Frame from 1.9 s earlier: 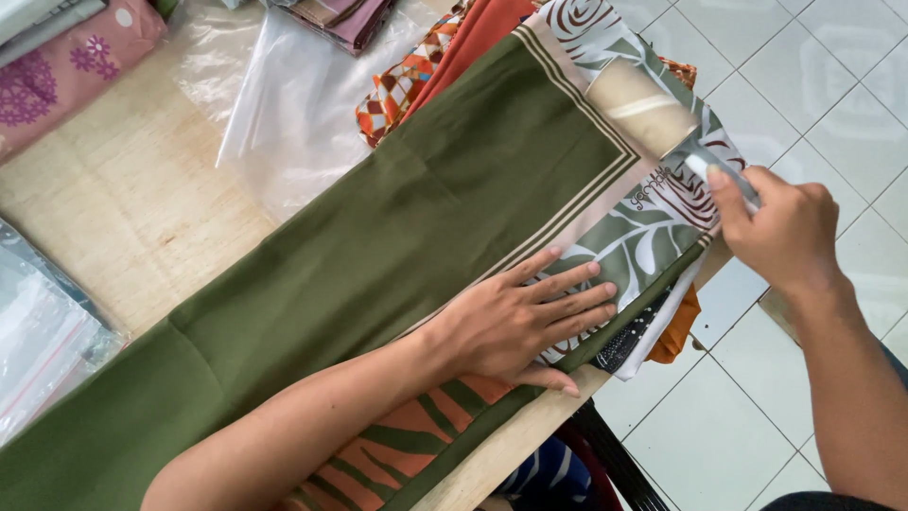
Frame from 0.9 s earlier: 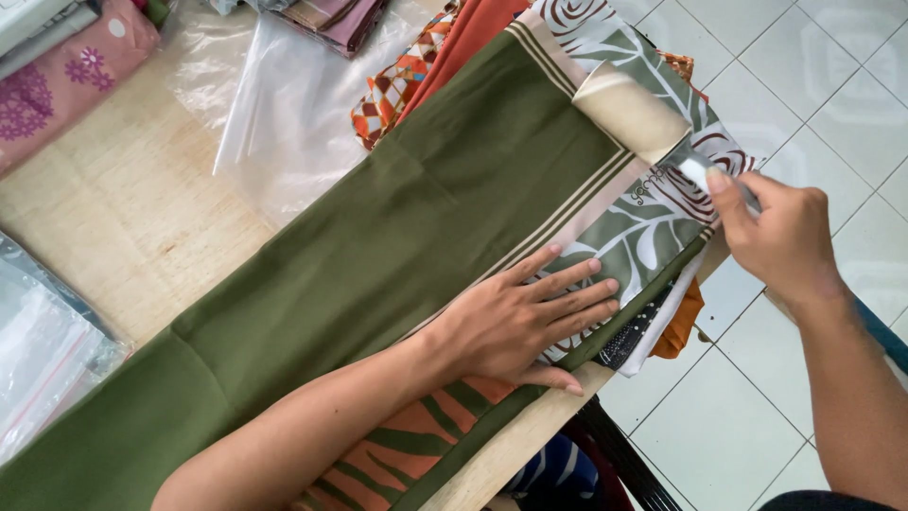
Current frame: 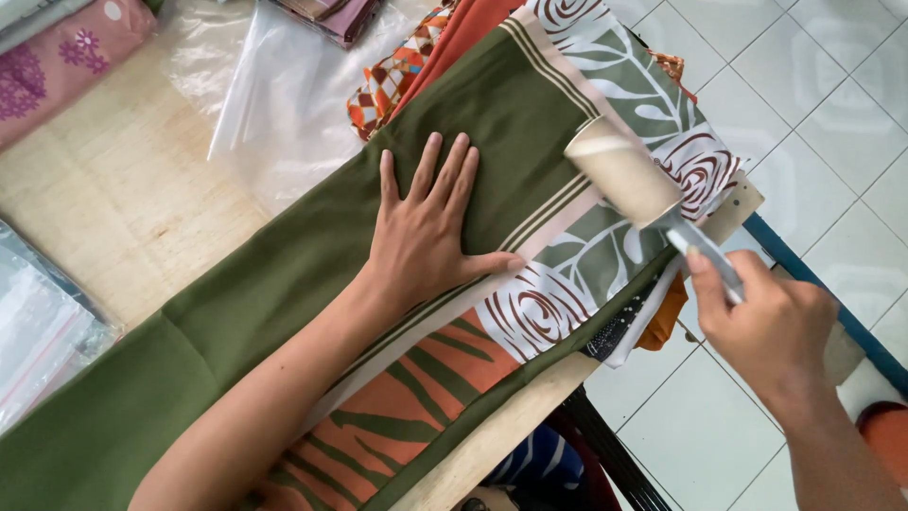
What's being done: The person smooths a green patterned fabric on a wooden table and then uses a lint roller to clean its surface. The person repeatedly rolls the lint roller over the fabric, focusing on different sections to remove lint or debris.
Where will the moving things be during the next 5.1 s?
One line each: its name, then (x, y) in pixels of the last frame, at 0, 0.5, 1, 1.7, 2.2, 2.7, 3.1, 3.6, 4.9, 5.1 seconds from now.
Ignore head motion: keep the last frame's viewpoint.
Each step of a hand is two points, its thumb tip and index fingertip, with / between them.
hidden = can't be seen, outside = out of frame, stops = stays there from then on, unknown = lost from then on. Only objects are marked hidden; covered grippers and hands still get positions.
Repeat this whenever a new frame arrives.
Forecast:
lint roller: (634, 182) (591, 238) (676, 158) (581, 284) (660, 188) (672, 217) (661, 227) (777, 159) (725, 198) (605, 294)
left hand: (523, 268)/(473, 149) (523, 268)/(474, 149) (524, 272)/(472, 148) (560, 310)/(559, 175) stops
right hand: (700, 256)/(729, 286) (682, 323)/(702, 334) (729, 233)/(750, 270) (674, 346)/(672, 324) (716, 254)/(752, 291) (745, 289)/(778, 316) (725, 295)/(770, 330) (817, 216)/(843, 276) (797, 276)/(828, 331) (691, 358)/(722, 370)

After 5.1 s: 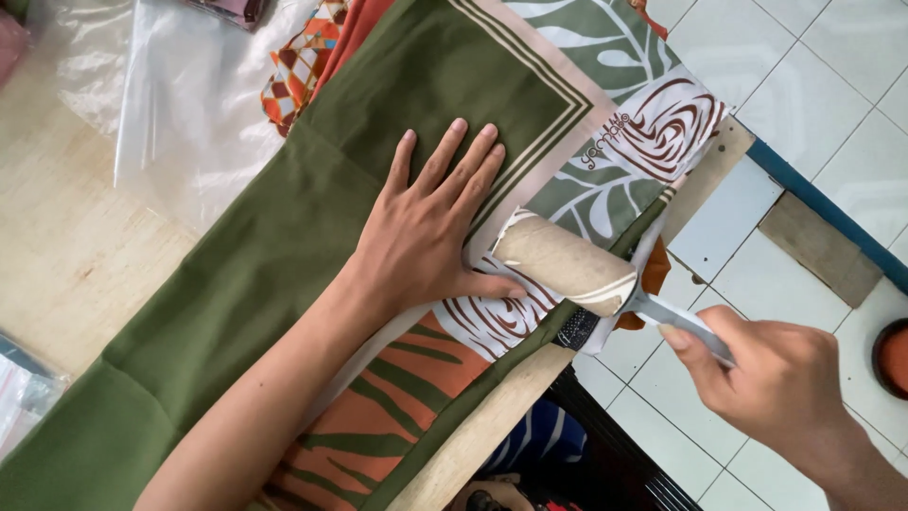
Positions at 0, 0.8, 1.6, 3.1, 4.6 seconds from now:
lint roller: (579, 271) (749, 102) (695, 127) (599, 111) (501, 100)
right hand: (674, 335)/(710, 343) (814, 191)/(846, 259) (759, 199)/(792, 245) (680, 172)/(730, 208) (594, 149)/(648, 165)

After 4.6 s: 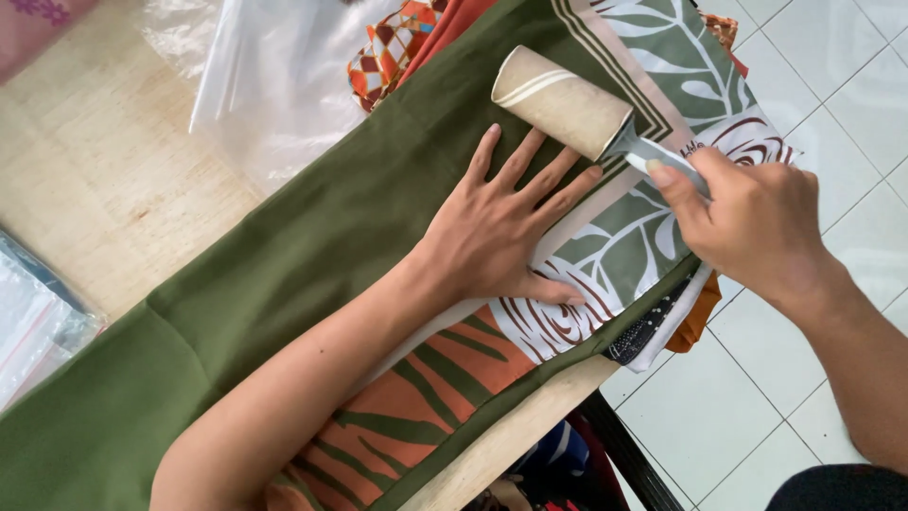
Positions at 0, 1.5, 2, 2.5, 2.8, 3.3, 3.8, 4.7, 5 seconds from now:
lint roller: (576, 111) (650, 31) (655, 26) (561, 83) (678, 2) (644, 32) (645, 36) (659, 31) (676, 31)
left hand: (587, 307)/(600, 171) (540, 176)/(464, 57) (540, 178)/(460, 54) (543, 178)/(462, 52) (541, 179)/(463, 54) (542, 177)/(475, 49) unknown
right hand: (663, 173)/(712, 195) (724, 110)/(769, 148) (703, 96)/(765, 131) (634, 142)/(692, 166) (722, 42)/(767, 77) (704, 112)/(719, 172) (699, 113)/(694, 175) (708, 108)/(703, 173) (724, 101)/(693, 156)

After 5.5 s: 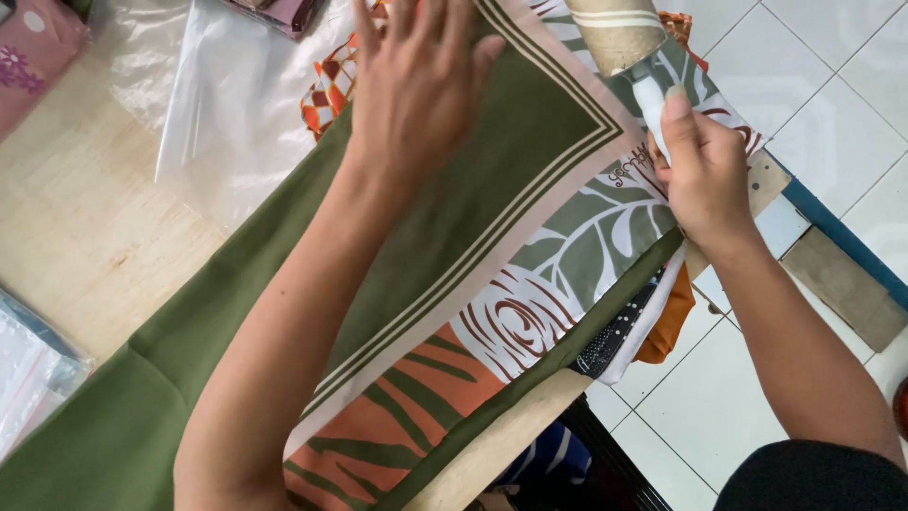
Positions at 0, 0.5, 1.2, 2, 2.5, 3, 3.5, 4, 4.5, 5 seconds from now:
lint roller: (620, 37) (616, 38) (610, 43) (707, 34) (570, 73) (575, 32) (582, 84) (589, 132) (679, 94) (749, 53)
left hand: (499, 49)/outside (437, 22)/outside (588, 268)/(603, 179) (618, 325)/(654, 275) stops
right hand: (675, 101)/(654, 160) (673, 101)/(654, 163) (672, 102)/(654, 159) (759, 94)/(801, 161) (651, 121)/(682, 168) (657, 80)/(691, 124) outside/(733, 28) (691, 180)/(723, 217) (763, 168)/(787, 231) (809, 124)/(827, 187)

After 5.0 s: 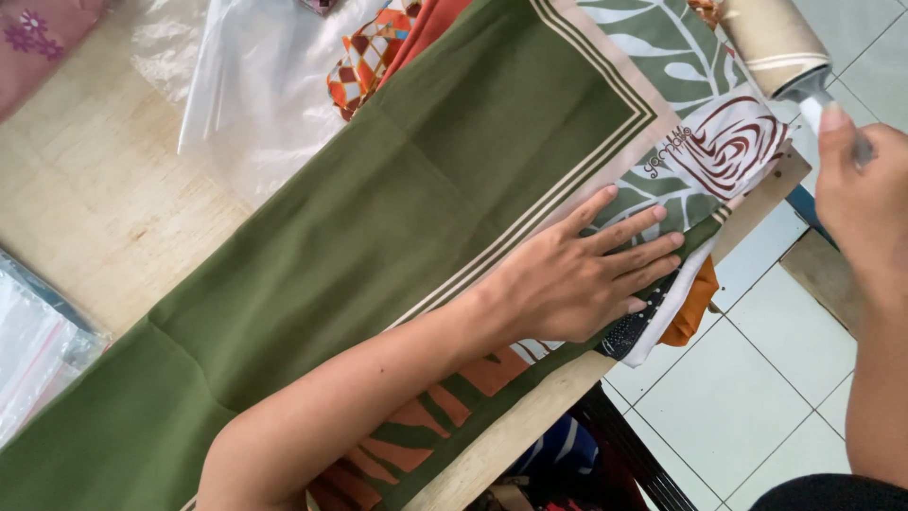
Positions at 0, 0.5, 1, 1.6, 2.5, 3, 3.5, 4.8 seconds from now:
lint roller: (775, 45) (715, 166) (783, 99) (686, 12) (680, 4) (784, 42) hidden (828, 43)
left hand: (643, 313)/(682, 260) (644, 315)/(684, 261) (642, 313)/(682, 261) (641, 314)/(681, 261) (648, 301)/(680, 245) (592, 261)/(610, 289) (611, 290)/(631, 301) (657, 279)/(624, 299)
right hand: (832, 117)/(848, 181) (796, 236)/(819, 292) (851, 199)/(852, 257) (728, 37)/(769, 83) (740, 53)/(782, 123) (862, 123)/(843, 177) unknown

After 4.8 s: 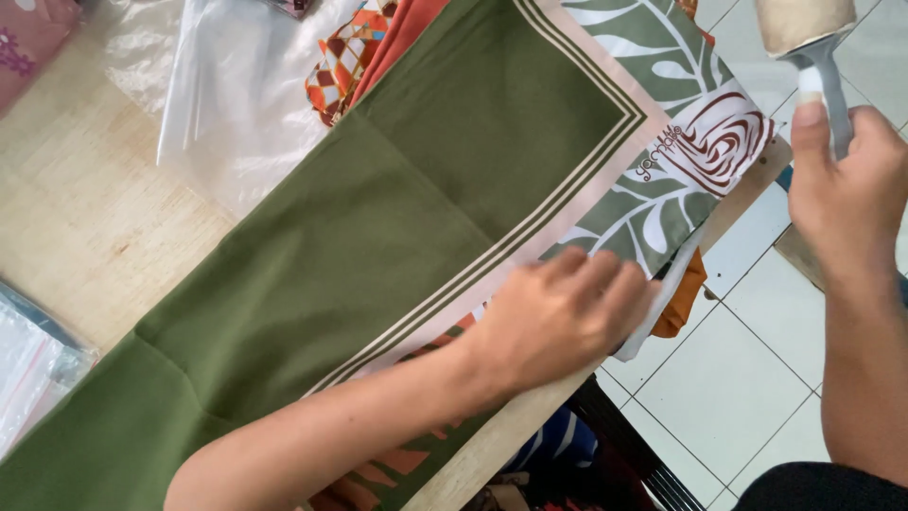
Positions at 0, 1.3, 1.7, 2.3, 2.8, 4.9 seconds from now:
lint roller: (807, 28) (505, 100) outside (645, 13) (636, 142) (802, 120)
left hand: (643, 273)/(611, 295) (574, 356)/(610, 266) stops
right hand: (801, 101)/(829, 163) (592, 163)/(641, 187) (684, 35)/(739, 90) (690, 65)/(740, 123) (719, 210)/(767, 263) (839, 228)/(854, 284)

